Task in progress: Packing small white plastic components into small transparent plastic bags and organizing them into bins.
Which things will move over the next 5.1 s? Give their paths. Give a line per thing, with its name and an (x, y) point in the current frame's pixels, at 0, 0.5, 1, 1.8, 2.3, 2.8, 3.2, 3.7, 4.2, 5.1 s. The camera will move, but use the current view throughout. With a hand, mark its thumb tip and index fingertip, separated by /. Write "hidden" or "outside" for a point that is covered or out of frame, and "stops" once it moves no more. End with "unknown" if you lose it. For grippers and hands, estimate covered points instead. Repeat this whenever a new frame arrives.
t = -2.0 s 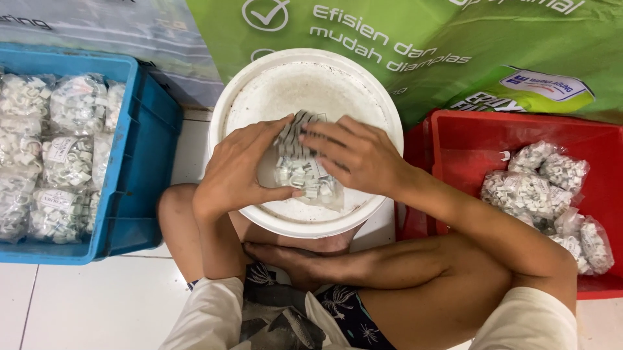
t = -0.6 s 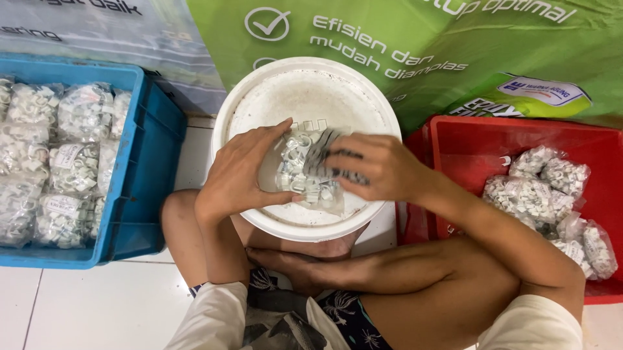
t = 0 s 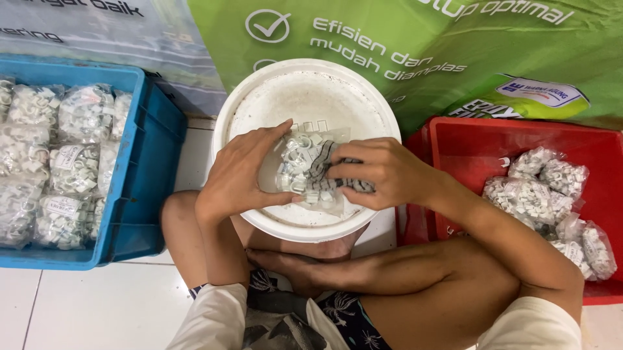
gray striped cloth: (333, 168) (336, 166) (343, 157) (304, 168) (315, 156) (327, 144) (333, 139) (318, 143) (303, 162) (319, 138)
right hand: (338, 188)/(332, 180) (340, 183)/(337, 177) (347, 173)/(343, 164) (326, 189)/(308, 176) (328, 179)/(315, 162) (330, 175)/(326, 153) (332, 166)/(330, 146) (326, 174)/(317, 152) (322, 184)/(307, 168) (333, 161)/(319, 144)

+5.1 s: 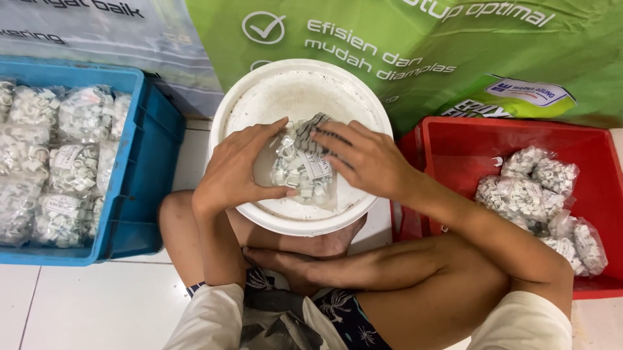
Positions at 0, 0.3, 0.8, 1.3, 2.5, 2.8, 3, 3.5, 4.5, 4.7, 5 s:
gray striped cloth: (313, 134) (300, 158) (297, 150) (302, 163) (307, 166) (305, 150) (284, 161) (338, 137) (337, 134) (313, 165) (340, 123)
right hand: (327, 156)/(314, 140) (319, 175)/(304, 165) (318, 170)/(301, 159) (324, 182)/(307, 170) (325, 188)/(309, 177) (321, 176)/(309, 164) (304, 177)/(286, 167) (342, 156)/(336, 140) (339, 152)/(335, 135) (324, 185)/(312, 171) (346, 142)/(341, 122)

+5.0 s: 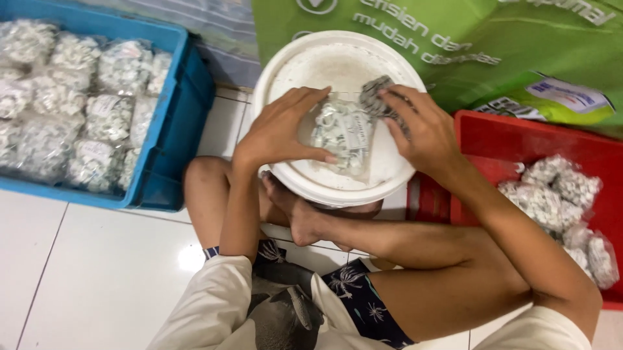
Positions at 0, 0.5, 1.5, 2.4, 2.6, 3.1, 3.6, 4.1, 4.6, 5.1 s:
gray striped cloth: (380, 99) (360, 109) stops
clear bag of white clips: (343, 133) (329, 137) (140, 74) outside outside outside outside outside outside outside
left hand: (333, 167)/(329, 92) (330, 117)/(320, 94) (112, 40)/(110, 26) outside outside outside outside outside outside outside
right hand: (384, 117)/(382, 97) (337, 151)/(352, 133) (151, 95)/(159, 42) (3, 105)/(25, 87) outside/(21, 78) outside outside outside outside outside

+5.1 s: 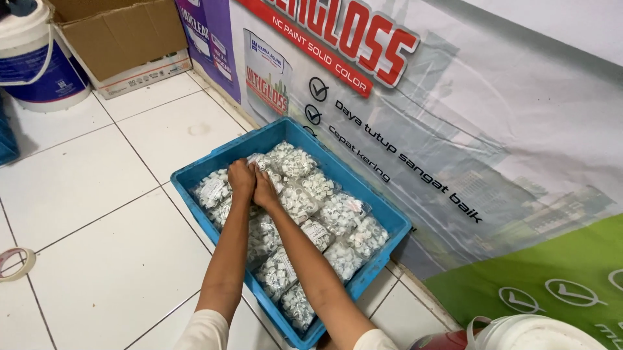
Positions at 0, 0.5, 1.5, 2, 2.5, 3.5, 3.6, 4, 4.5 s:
left hand: (254, 163)/(248, 165) (257, 161)/(250, 159) outside outside outside outside outside outside outside
right hand: (254, 187)/(256, 164) (284, 213)/(284, 193) outside outside outside outside outside outside outside

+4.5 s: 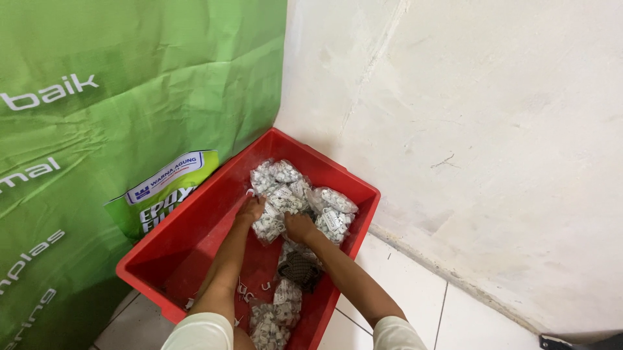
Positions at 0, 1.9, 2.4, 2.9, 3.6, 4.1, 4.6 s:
clear bag of white clips: (272, 220) hidden hidden outside outside outside outside
right hand: (287, 231)/(289, 224) outside outside outside outside outside outside

